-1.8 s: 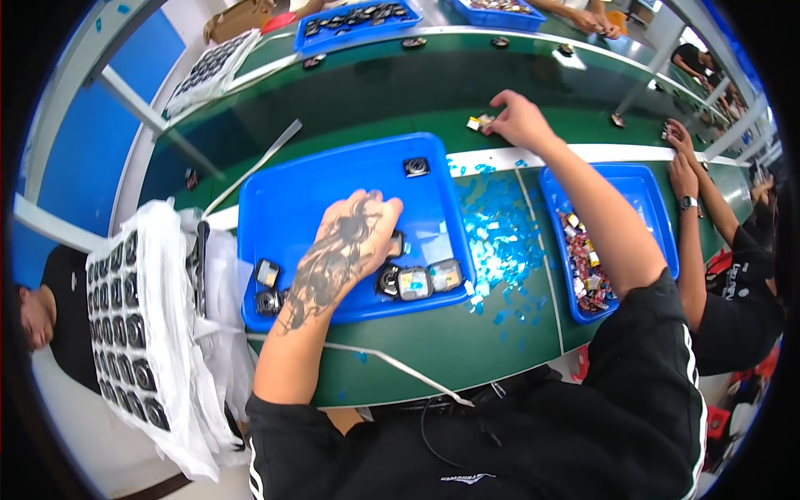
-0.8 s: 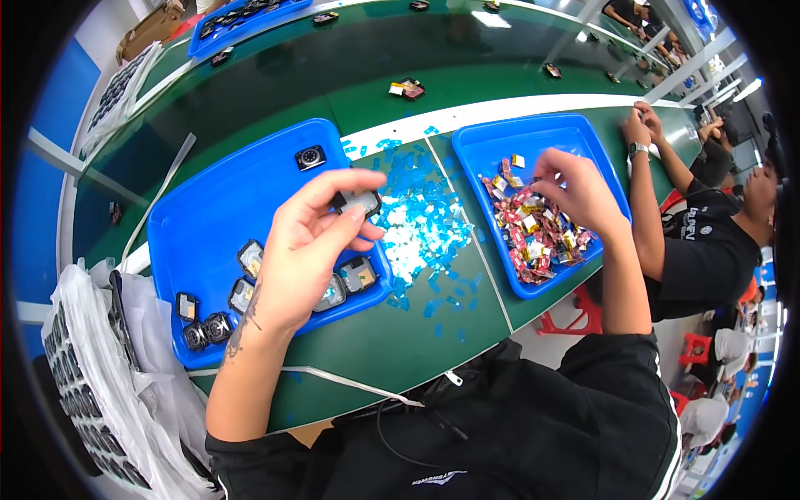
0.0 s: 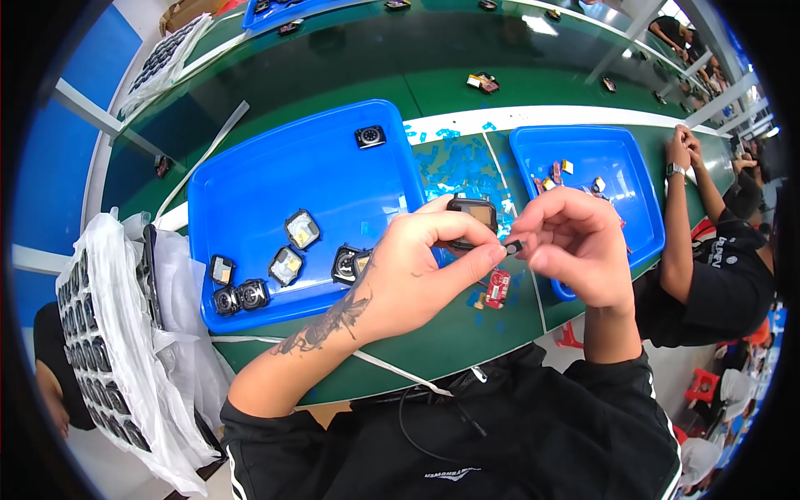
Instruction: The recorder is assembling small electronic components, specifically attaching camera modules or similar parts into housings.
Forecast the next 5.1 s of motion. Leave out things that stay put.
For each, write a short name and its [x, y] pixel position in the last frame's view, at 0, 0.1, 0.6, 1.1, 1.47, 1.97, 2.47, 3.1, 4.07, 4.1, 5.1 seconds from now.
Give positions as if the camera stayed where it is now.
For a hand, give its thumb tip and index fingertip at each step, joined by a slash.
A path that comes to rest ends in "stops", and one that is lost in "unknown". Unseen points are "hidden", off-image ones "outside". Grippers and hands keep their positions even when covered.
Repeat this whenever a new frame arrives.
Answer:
black watch housing: [472, 215] [472, 212] [484, 233] [458, 200] [464, 186] [466, 190] [473, 196] [468, 213] [480, 195] [481, 193] [468, 231]
red circuit board with battery: [496, 286] [494, 280] [517, 254] [509, 246] [491, 241] hidden hidden hidden [497, 222] [496, 223] [484, 252]
left hand: [495, 263]/[495, 255] [494, 260]/[495, 249] [483, 256]/[491, 240] [474, 235]/[484, 220] [466, 218]/[467, 157] [467, 226]/[466, 164] [466, 232]/[469, 173] [458, 229]/[489, 206] [459, 239]/[493, 198] [455, 237]/[489, 200] [472, 257]/[483, 241]
right hand: [520, 259]/[523, 228] [523, 244]/[522, 227] [503, 223]/[498, 223] [505, 221]/[505, 205] [490, 214]/[483, 196] [484, 210]/[486, 200] [482, 208]/[505, 206] [506, 233]/[507, 223] [500, 239]/[505, 217] [501, 239]/[505, 216] [501, 255]/[511, 222]

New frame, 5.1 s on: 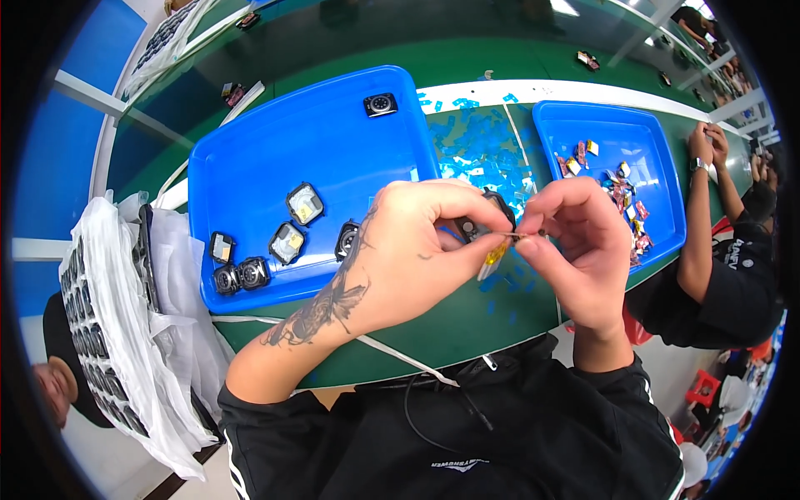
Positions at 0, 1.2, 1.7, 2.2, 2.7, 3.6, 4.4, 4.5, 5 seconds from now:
black watch housing: [488, 215] [493, 192] [468, 78] [535, 40] stops
black watch housing: [305, 204] [305, 204] [311, 203] [318, 203] [428, 135] [487, 199] [471, 183] stops
red circuit board with battery: [506, 242] [487, 201] [458, 85] [532, 39] stops
red circuit board with battery: hidden hidden hidden hidden hidden [539, 238] [510, 210] [506, 200] [514, 226]
left hand: [489, 242]/[502, 224] [490, 222]/[510, 158] [388, 174]/[370, 117] [313, 200]/[314, 176] [428, 124]/[429, 118] [506, 240]/[524, 215] [496, 229]/[496, 215] [495, 221]/[495, 210] [491, 196]/[509, 175]
right hand: [522, 241]/[535, 206] [512, 205]/[537, 145] [493, 90]/[491, 54] [515, 42]/[522, 34] [567, 177]/[564, 158] [536, 206]/[521, 204] [534, 223]/[538, 228] [540, 212]/[537, 198] [540, 217]/[549, 198]

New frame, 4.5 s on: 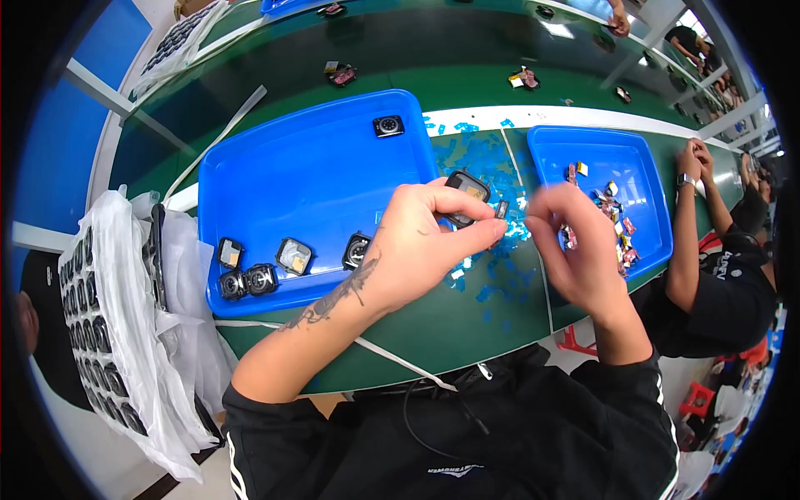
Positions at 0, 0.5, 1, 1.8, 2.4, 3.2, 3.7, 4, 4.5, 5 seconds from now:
black watch housing: [466, 196] [473, 197] [484, 178] [510, 185] [503, 173] [522, 259] [523, 254] [506, 216] [513, 209] [512, 203]
red circuit board with battery: [501, 215] [513, 237] [485, 230] [501, 233] [497, 220] [531, 282] [525, 280] [522, 246] [514, 232] [520, 225]
left hand: [491, 234]/[491, 225] [489, 211]/[505, 193] [479, 201]/[487, 162] [484, 219]/[495, 171] [478, 196]/[471, 137] [482, 269]/[506, 257] [471, 277]/[494, 250] [478, 247]/[492, 226] [492, 252]/[508, 215] [490, 241]/[504, 203]
right hand: [532, 226]/[530, 213] [532, 230]/[540, 213] [495, 200]/[501, 184] [500, 206]/[511, 204] [496, 245]/[517, 212] [527, 252]/[514, 255] [523, 268]/[526, 257] [531, 246]/[526, 238] [519, 239]/[538, 215] [515, 227]/[542, 211]

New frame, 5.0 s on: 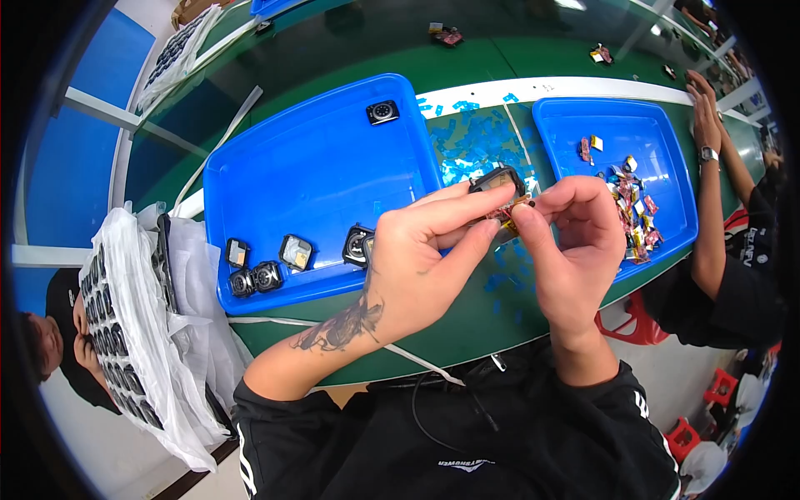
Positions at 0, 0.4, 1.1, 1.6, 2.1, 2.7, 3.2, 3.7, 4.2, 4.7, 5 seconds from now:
black watch housing: [498, 189] [496, 196] [307, 242] [428, 56] [463, 43] stops
black watch housing: [296, 251] [296, 251] [296, 251] [310, 234] [327, 213] [349, 207] [466, 193] [454, 205] [453, 204] [463, 218] [484, 260]
red circuit board with battery: [510, 212] [508, 212] [311, 263] [422, 56] [465, 44] stops
red circuit board with battery: hidden hidden hidden hidden hidden [623, 178] [535, 217] [508, 229] [505, 232] [510, 251] [515, 256]
left hand: [488, 229]/[503, 187] [492, 226]/[502, 181] [484, 196]/[473, 138] [309, 254]/[314, 226] [320, 203]/[321, 174] [354, 205]/[337, 191] [501, 231]/[514, 201] [482, 238]/[487, 219] [483, 243]/[487, 226] [482, 252]/[490, 236] [469, 251]/[488, 241]
right hand: [517, 213]/[546, 193] [510, 212]/[538, 179] [497, 188]/[501, 141] [442, 55]/[450, 45] [619, 140]/[620, 134] [636, 181]/[636, 173] [545, 220]/[549, 195] [522, 219]/[517, 215] [524, 223]/[522, 225] [512, 230]/[510, 252] [509, 201]/[513, 210]

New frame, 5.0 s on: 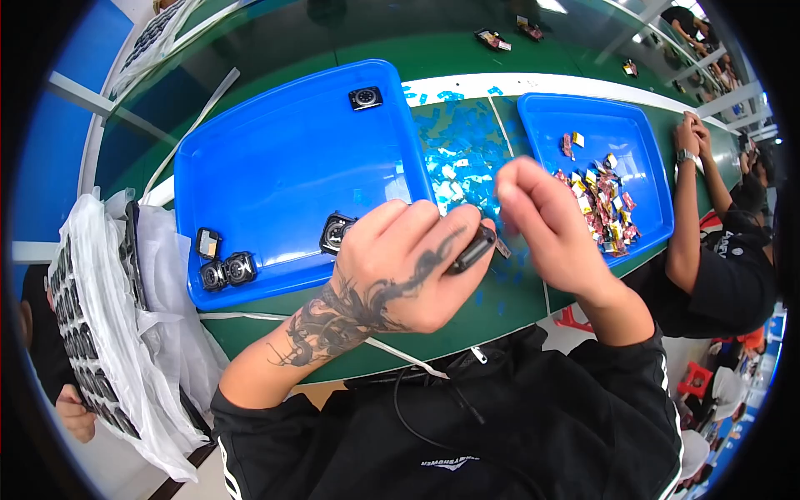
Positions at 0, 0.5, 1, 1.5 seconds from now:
black watch housing: [471, 250] [442, 211] [460, 181] [464, 179]
red circuit board with battery: [501, 246] [477, 226] [470, 220] [471, 234]
left hand: [453, 242]/[474, 231] [461, 222]/[470, 188] [455, 210]/[457, 146] [457, 221]/[461, 151]
right hand: [494, 191]/[496, 201] [502, 198]/[498, 182] [481, 197]/[482, 180] [481, 202]/[480, 193]

